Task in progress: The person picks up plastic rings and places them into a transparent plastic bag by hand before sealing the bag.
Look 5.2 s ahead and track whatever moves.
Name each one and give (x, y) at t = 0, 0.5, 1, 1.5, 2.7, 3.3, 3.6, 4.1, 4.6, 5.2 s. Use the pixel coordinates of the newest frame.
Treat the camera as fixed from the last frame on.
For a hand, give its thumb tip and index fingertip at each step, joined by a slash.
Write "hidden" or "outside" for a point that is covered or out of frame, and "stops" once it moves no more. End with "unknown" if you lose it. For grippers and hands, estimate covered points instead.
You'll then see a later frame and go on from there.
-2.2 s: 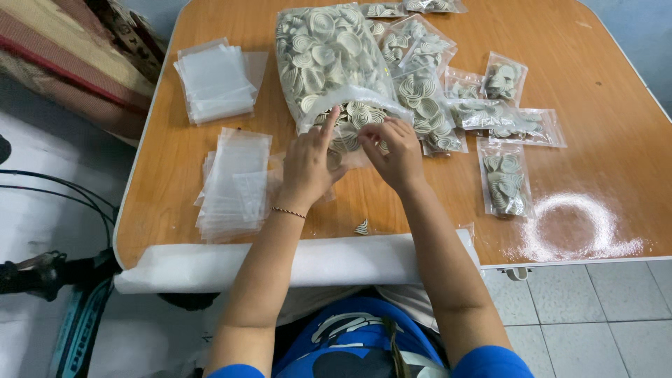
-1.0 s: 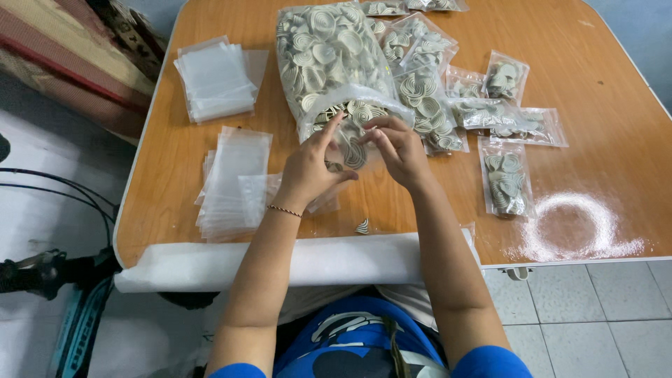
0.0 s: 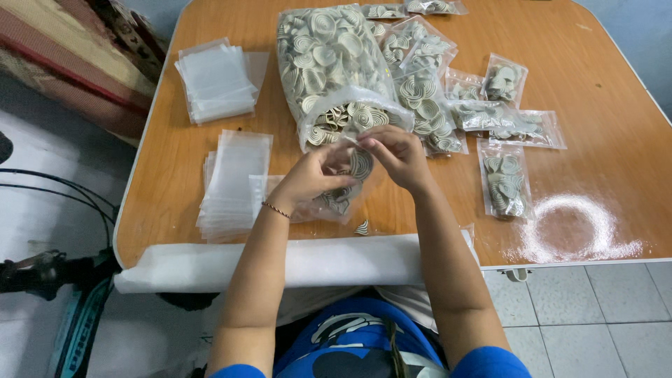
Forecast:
small clear bag filled with spiral rings: (345, 175) (347, 160) (344, 177) (344, 174) (346, 171) (352, 186) (352, 176) (349, 163) stops
left hand: (360, 185)/(358, 140) (357, 174)/(353, 143) (360, 182)/(358, 163) (359, 175)/(359, 160) (360, 168)/(358, 151) (362, 180)/(364, 155) (368, 171)/(367, 154) (359, 151)/(356, 147) stops
right hand: (365, 142)/(359, 145) (373, 137)/(375, 144) (383, 155)/(359, 153) (371, 154)/(372, 145) (369, 148)/(373, 143) (373, 151)/(370, 148) (371, 149)/(367, 141) (366, 148)/(372, 122) (360, 152)/(362, 144) (358, 153)/(361, 149)

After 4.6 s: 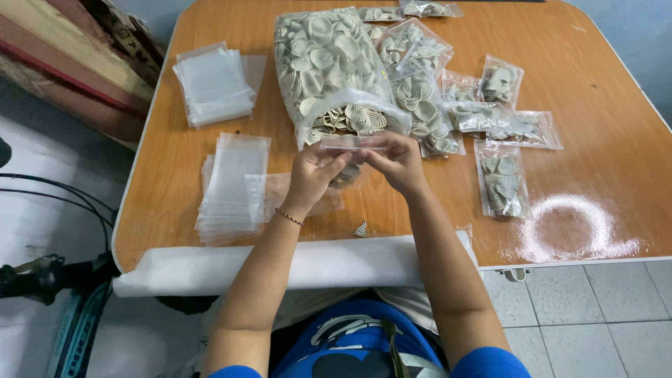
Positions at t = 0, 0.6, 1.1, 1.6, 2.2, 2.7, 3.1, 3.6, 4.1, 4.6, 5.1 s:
small clear bag filled with spiral rings: (345, 163) (346, 166) (346, 165) (345, 165) (331, 145) (327, 148) (346, 130) (455, 118) (498, 154) (556, 174) (556, 174)
left hand: (356, 155)/(355, 146) (353, 154)/(351, 149) (350, 155)/(350, 148) (348, 151)/(346, 146) (303, 126)/(304, 125) (307, 128)/(307, 127) (309, 127)/(307, 116) (328, 184)/(327, 166) (336, 203)/(338, 172) (343, 206)/(343, 168) (353, 176)/(336, 126)
right hand: (357, 153)/(359, 145) (355, 154)/(358, 150) (349, 156)/(352, 149) (346, 154)/(349, 148) (335, 176)/(339, 148) (329, 176)/(332, 154) (340, 150)/(351, 136) (462, 122)/(450, 122) (460, 125)/(444, 124) (421, 115)/(411, 134) (371, 132)/(385, 108)

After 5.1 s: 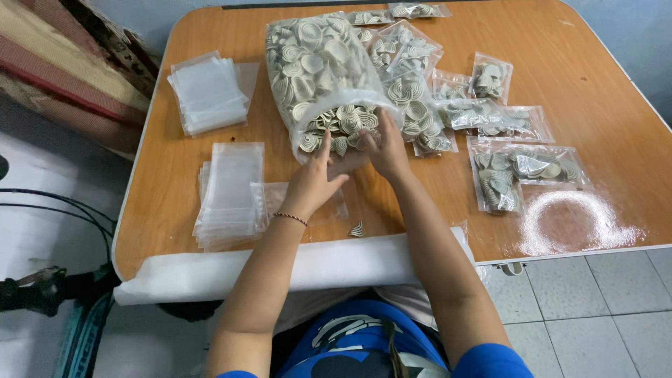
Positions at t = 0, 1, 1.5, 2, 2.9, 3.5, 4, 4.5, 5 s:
empty clear zip bag: (299, 204) (299, 204) (299, 204) (299, 204) (298, 203) (300, 201) (321, 195) (309, 145) (295, 126)
empty clear zip bag: hidden hidden hidden hidden hidden hidden (305, 204) (313, 218) (313, 218)
left hand: (345, 178)/(327, 130) (326, 154)/(311, 119) (321, 158)/(308, 112) (329, 175)/(275, 119) (328, 200)/(303, 172) (314, 193)/(306, 181) (320, 160)/(322, 159) (275, 129)/(271, 125) (257, 130)/(251, 130)
right hand: (363, 134)/(375, 110) (350, 142)/(360, 103) (354, 140)/(369, 99) (352, 144)/(370, 100) (361, 139)/(374, 106) (382, 130)/(383, 106) (382, 122)/(378, 110) (366, 128)/(353, 129) (329, 169)/(329, 161)

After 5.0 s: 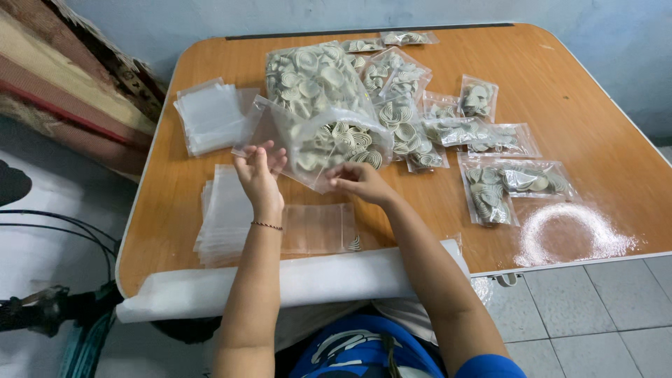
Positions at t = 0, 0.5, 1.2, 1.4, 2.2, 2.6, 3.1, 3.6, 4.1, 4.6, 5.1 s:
empty clear zip bag: (294, 144) (313, 140) (319, 145) (319, 146) (317, 152) (316, 149) (314, 158) (304, 171) (306, 171) stops
left hand: (258, 148)/(253, 149) (270, 150)/(258, 148) (272, 151)/(266, 148) (272, 152)/(266, 148) (271, 148)/(270, 149) (260, 147)/(265, 142) (305, 159)/(302, 156) (336, 173)/(326, 177) (332, 170)/(328, 176) (332, 176)/(326, 179) (332, 180)/(327, 180)
right hand: (328, 185)/(327, 177) (352, 151)/(355, 145) (356, 150)/(362, 149) (357, 151)/(362, 148) (372, 143)/(361, 145) (367, 149)/(364, 125) (354, 160)/(350, 146) (342, 172)/(338, 162) (337, 176)/(334, 164) (333, 183)/(336, 176) (331, 187)/(337, 182)

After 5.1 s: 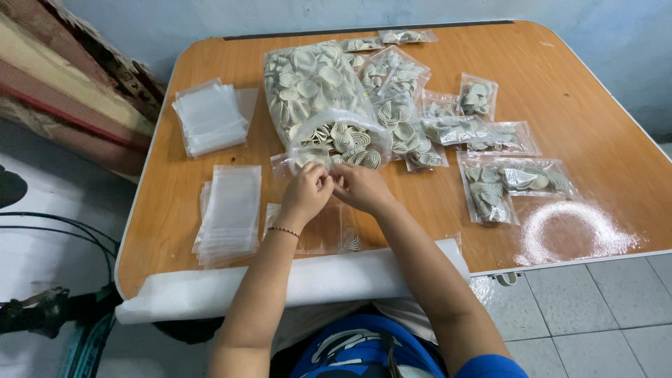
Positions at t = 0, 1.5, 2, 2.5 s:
empty clear zip bag: (307, 168) (289, 179) (293, 177) (297, 199)
right hand: (330, 186)/(335, 182) (275, 160)/(285, 165) (276, 160)/(287, 165) (304, 174)/(306, 176)

